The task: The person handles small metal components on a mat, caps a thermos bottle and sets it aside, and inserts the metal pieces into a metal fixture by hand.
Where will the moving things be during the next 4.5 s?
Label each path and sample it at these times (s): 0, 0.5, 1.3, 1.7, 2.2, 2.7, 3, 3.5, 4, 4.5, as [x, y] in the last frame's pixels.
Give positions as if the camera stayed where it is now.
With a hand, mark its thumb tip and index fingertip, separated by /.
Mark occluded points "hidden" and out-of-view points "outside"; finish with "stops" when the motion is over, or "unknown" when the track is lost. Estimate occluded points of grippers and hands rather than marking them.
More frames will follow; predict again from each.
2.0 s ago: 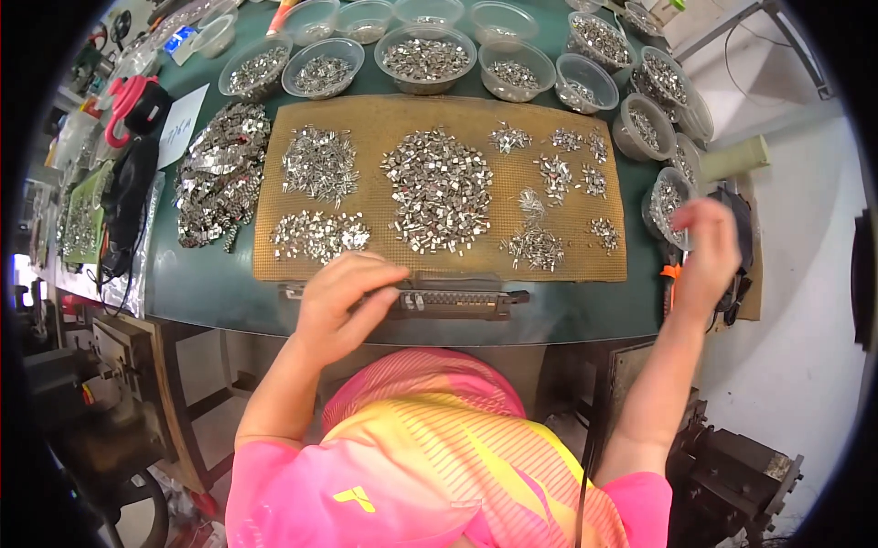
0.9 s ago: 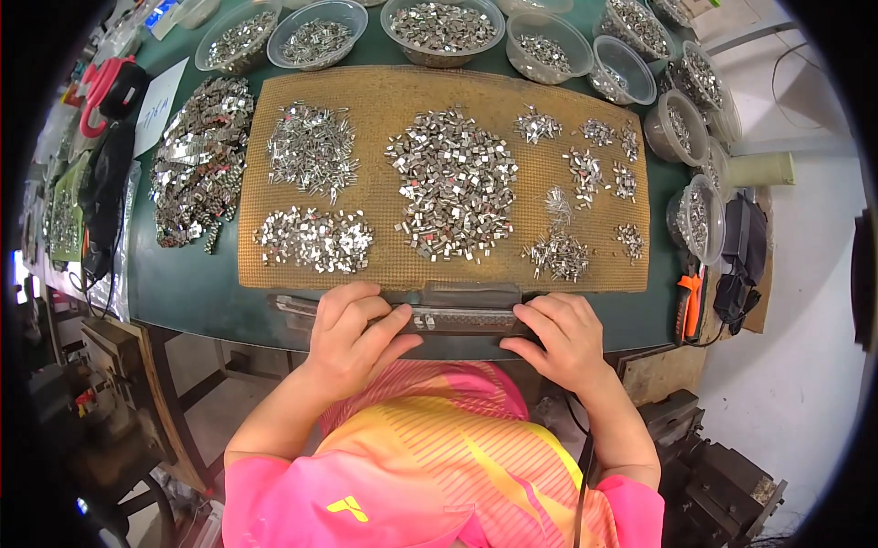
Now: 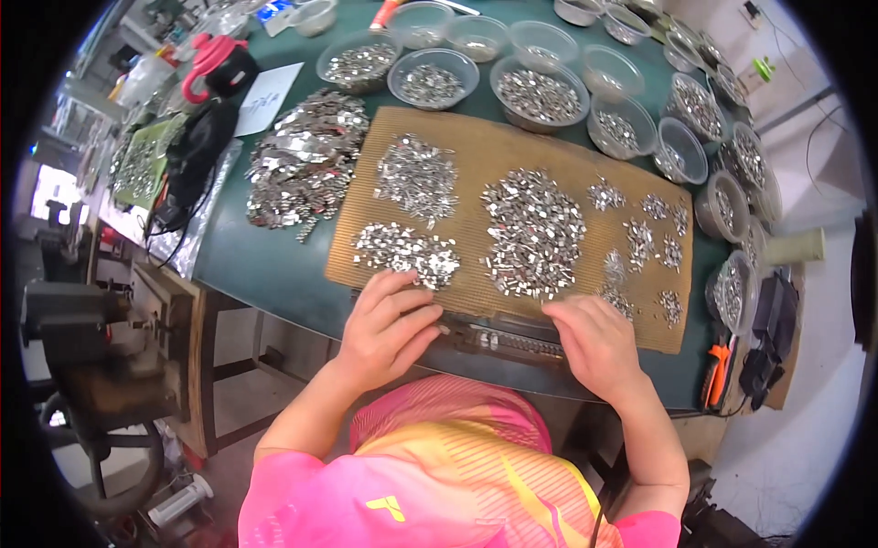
small silver metal link: hidden hidden hidden hidden [449, 245] [457, 238] [456, 235] [497, 329] [530, 343] [490, 342]
left hand: [433, 330]/[438, 307] [422, 343]/[420, 304] [404, 292]/[406, 268] [433, 251]/[438, 244] [435, 251]/[444, 246] [449, 245]/[448, 240] [449, 242]/[448, 237] [490, 326]/[491, 317] [516, 353]/[526, 346] [463, 323]/[473, 314]
right hand: [557, 328]/[549, 311] [474, 322]/[439, 290] [454, 268]/[455, 263] [475, 292]/[473, 287] [473, 296]/[473, 291] [531, 323]/[535, 317] [529, 351]/[533, 347] [535, 353]/[537, 347] [542, 351]/[544, 344] [527, 352]/[532, 342]

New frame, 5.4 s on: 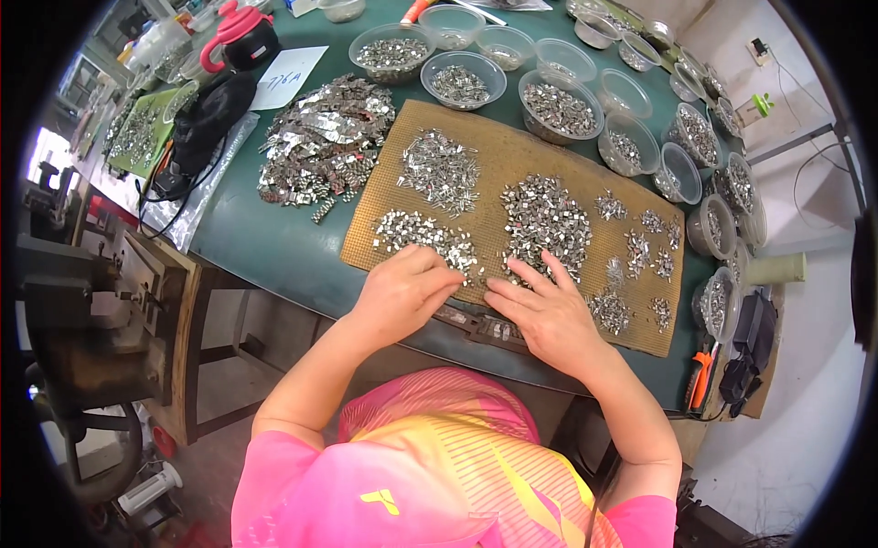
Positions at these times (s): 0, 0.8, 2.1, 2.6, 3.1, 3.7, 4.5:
small silver metal link: hidden [490, 251] [535, 329] [535, 331] [535, 330] [535, 330] [532, 339]
left hand: [451, 287]/[456, 278] [464, 284]/[471, 275] [492, 285]/[495, 280] [510, 306]/[511, 299] [522, 332]/[527, 325] [521, 333]/[531, 324] [468, 287]/[471, 280]
right hand: [518, 313]/[492, 293] [492, 256]/[497, 252] [540, 337]/[544, 330] [539, 336]/[546, 328] [541, 336]/[546, 329] [540, 335]/[547, 329] [540, 343]/[547, 333]

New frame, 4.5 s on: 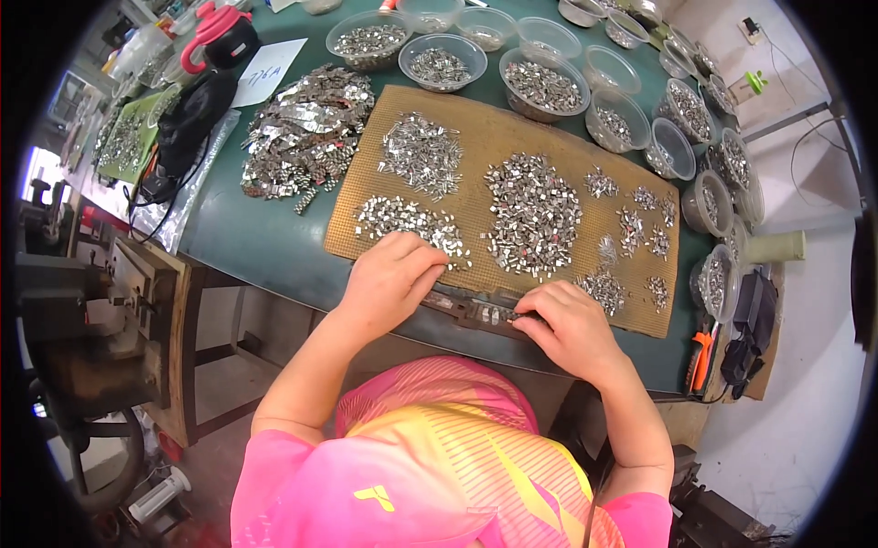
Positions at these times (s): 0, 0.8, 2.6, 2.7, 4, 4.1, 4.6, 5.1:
left hand: [437, 266]/[439, 258] [428, 257]/[429, 251] [462, 251]/[473, 241] [461, 250]/[472, 240] [491, 312]/[499, 274] [492, 305]/[501, 266] [536, 298]/[549, 244] [537, 313]/[551, 269]
right hand: [520, 322]/[527, 310] [473, 271]/[474, 263] [524, 308]/[530, 301] [529, 308]/[535, 301] [581, 285]/[584, 261] [587, 287]/[592, 265] [568, 269]/[566, 234] [577, 292]/[570, 268]

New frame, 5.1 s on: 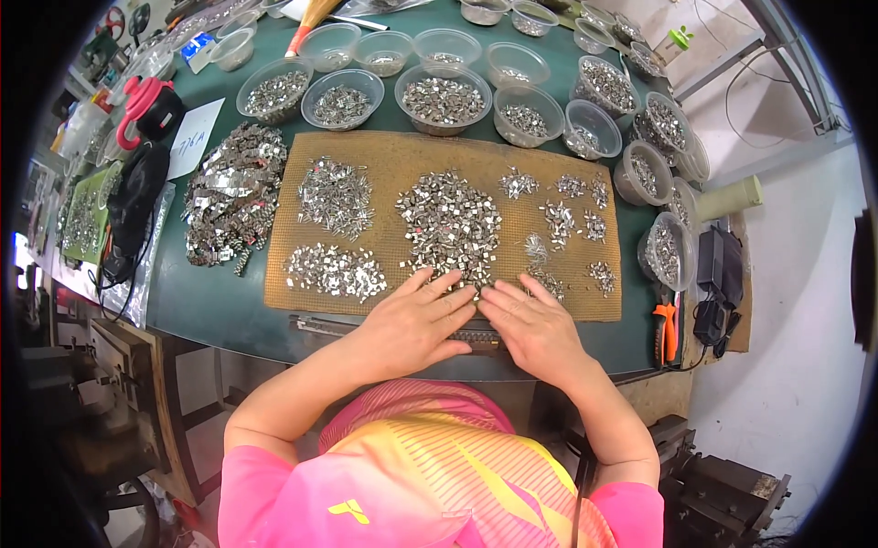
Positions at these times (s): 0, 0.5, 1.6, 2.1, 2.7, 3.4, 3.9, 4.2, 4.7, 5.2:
left hand: [461, 347]/[468, 303] [447, 309]/[456, 286] [475, 298]/[472, 291] [439, 315]/[440, 307] [442, 317]/[440, 309] [485, 341]/[488, 334] [460, 314]/[463, 305] [458, 315]/[457, 313] [460, 310]/[459, 306] [434, 318]/[436, 306]
right hand: [501, 320]/[489, 299] [498, 262]/[503, 258] [502, 339]/[506, 331] [501, 300]/[504, 295] [491, 344]/[495, 334] [491, 311]/[499, 307] [492, 327]/[497, 319] [478, 342]/[482, 334] [490, 302]/[498, 297] [473, 343]/[477, 335]

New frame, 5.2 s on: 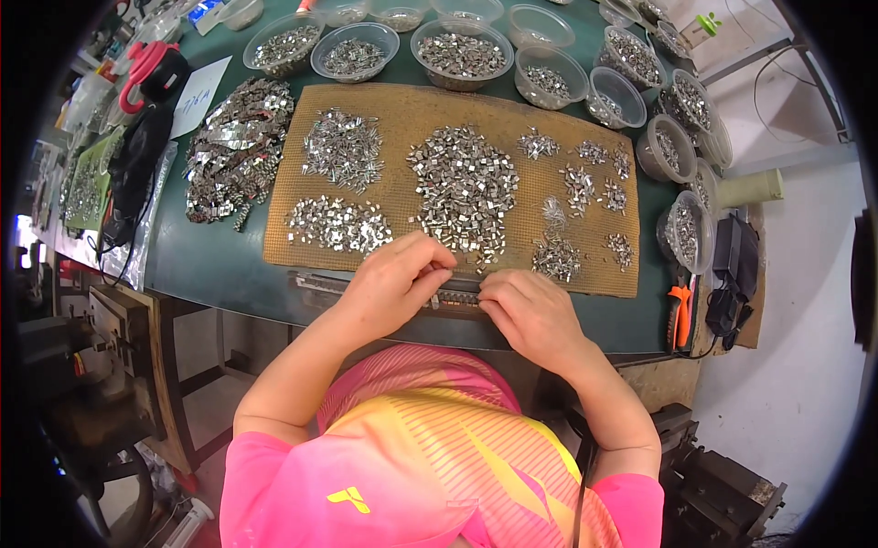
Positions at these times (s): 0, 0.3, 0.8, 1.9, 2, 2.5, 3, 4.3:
left hand: [442, 275]/[446, 261] [444, 284]/[444, 273] [472, 301]/[475, 294] [444, 273]/[437, 264] [442, 279]/[442, 267] [468, 304]/[470, 297] [461, 262]/[462, 250] [468, 255]/[467, 247]
right hand: [485, 305]/[490, 296] [490, 286]/[493, 277] [488, 274]/[496, 267] [501, 278]/[503, 270] [503, 280]/[505, 271] [503, 276]/[508, 269] [493, 288]/[499, 282] [486, 272]/[494, 268]

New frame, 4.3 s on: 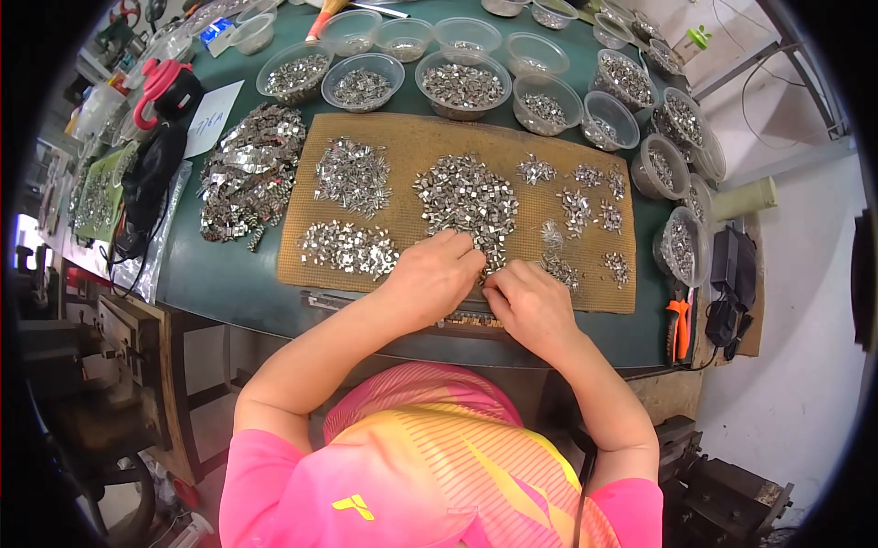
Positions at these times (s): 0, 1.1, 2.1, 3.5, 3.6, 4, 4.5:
left hand: [471, 274]/[470, 267] [445, 315]/[444, 305] [430, 311]/[436, 301] [441, 313]/[440, 304] [441, 313]/[441, 304] [443, 313]/[444, 305] [446, 308]/[447, 300]
right hand: [488, 290]/[495, 286] [478, 314]/[480, 305] [493, 287]/[499, 283] [481, 318]/[486, 309] [483, 316]/[488, 308] [488, 311]/[491, 304] [512, 320]/[515, 308]

